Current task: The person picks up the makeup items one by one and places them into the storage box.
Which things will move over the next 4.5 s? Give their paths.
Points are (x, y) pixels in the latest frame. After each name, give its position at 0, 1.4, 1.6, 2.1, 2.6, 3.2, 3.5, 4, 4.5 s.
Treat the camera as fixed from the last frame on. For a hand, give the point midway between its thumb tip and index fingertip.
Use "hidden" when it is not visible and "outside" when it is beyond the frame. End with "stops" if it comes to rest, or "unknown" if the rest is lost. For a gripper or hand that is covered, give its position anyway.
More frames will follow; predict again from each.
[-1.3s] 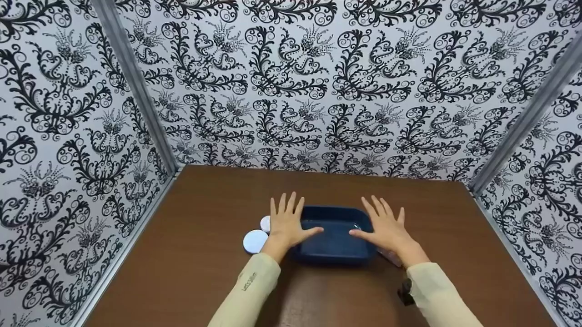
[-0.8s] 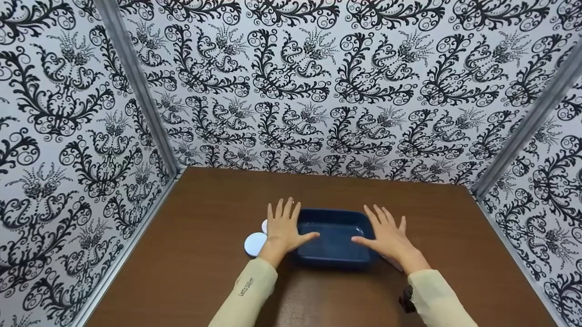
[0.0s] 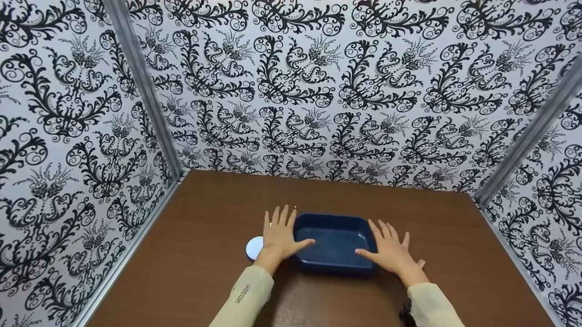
small white-lidded jar: (273, 231) (273, 231) (273, 231) (273, 231) (273, 231) (274, 227) (274, 223) (288, 213) (312, 219)
left hand: (306, 227) (278, 228) (277, 230) (279, 235) (277, 234) (274, 230) (273, 226) (288, 217) (313, 220)

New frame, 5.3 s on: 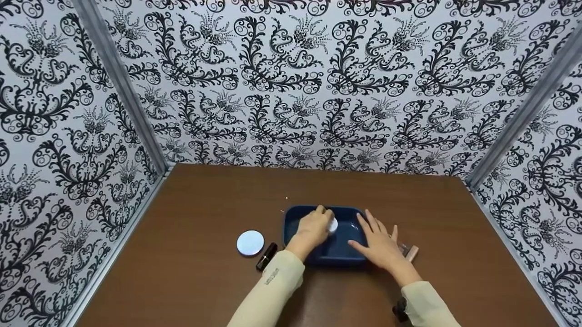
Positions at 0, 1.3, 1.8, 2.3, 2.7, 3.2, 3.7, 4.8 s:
small white-lidded jar: (331, 225) (338, 234) (341, 228) (349, 227) stops
left hand: (331, 228) (334, 242) (340, 243) (349, 243) (349, 242) (345, 235) (331, 230) (293, 230)

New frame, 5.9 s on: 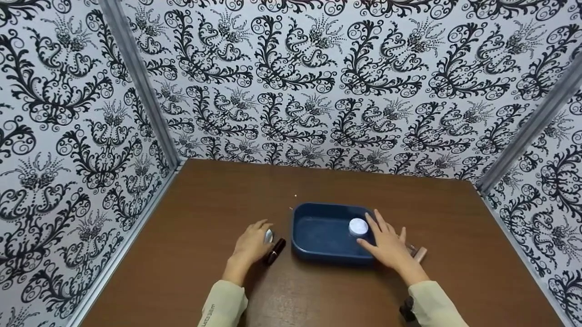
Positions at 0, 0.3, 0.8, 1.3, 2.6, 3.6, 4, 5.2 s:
round white compact: (262, 238) (262, 238) (262, 238) (261, 237) (262, 233) (267, 229) (271, 223) (297, 218)
left hand: (275, 237) (273, 239) (269, 242) (267, 242) (266, 238) (271, 235) (275, 229) (301, 223)

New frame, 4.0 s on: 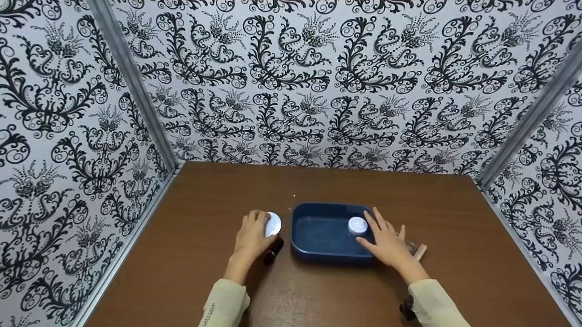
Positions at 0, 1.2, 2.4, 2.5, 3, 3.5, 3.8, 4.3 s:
round white compact: (269, 224) (295, 218) (314, 222) (316, 222) (323, 224) (331, 229) stops
left hand: (274, 230) (299, 223) (318, 228) (319, 228) (327, 230) (335, 234) stops

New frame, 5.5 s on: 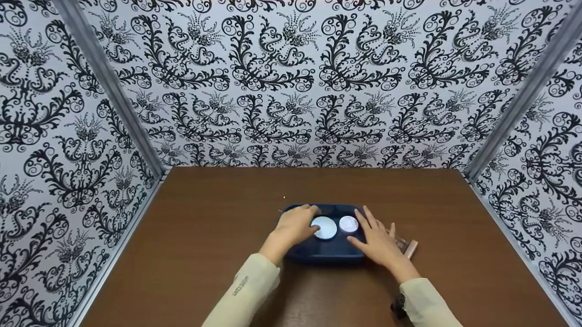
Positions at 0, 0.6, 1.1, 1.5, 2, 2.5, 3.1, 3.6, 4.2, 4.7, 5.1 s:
black lipstick tube: (264, 255) (264, 255) (264, 255) (264, 255) (266, 250) (267, 250) (271, 213) (297, 189) (328, 214) (337, 242) (338, 249)
left hand: (321, 223) (292, 228) (276, 235) (272, 246) (268, 252) (269, 251) (275, 214) (301, 190) (331, 217) (337, 244) (339, 253)

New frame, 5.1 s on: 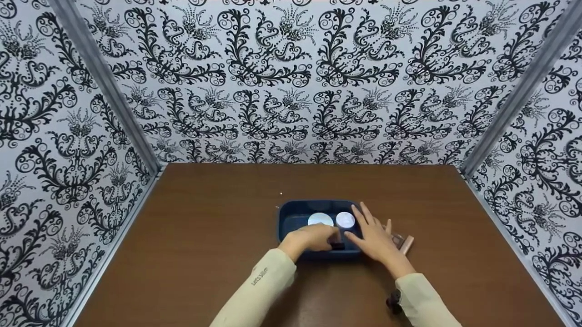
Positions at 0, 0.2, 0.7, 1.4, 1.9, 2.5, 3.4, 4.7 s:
left hand: (335, 249) (334, 250) (334, 249) (324, 236) (298, 208) (297, 217) stops

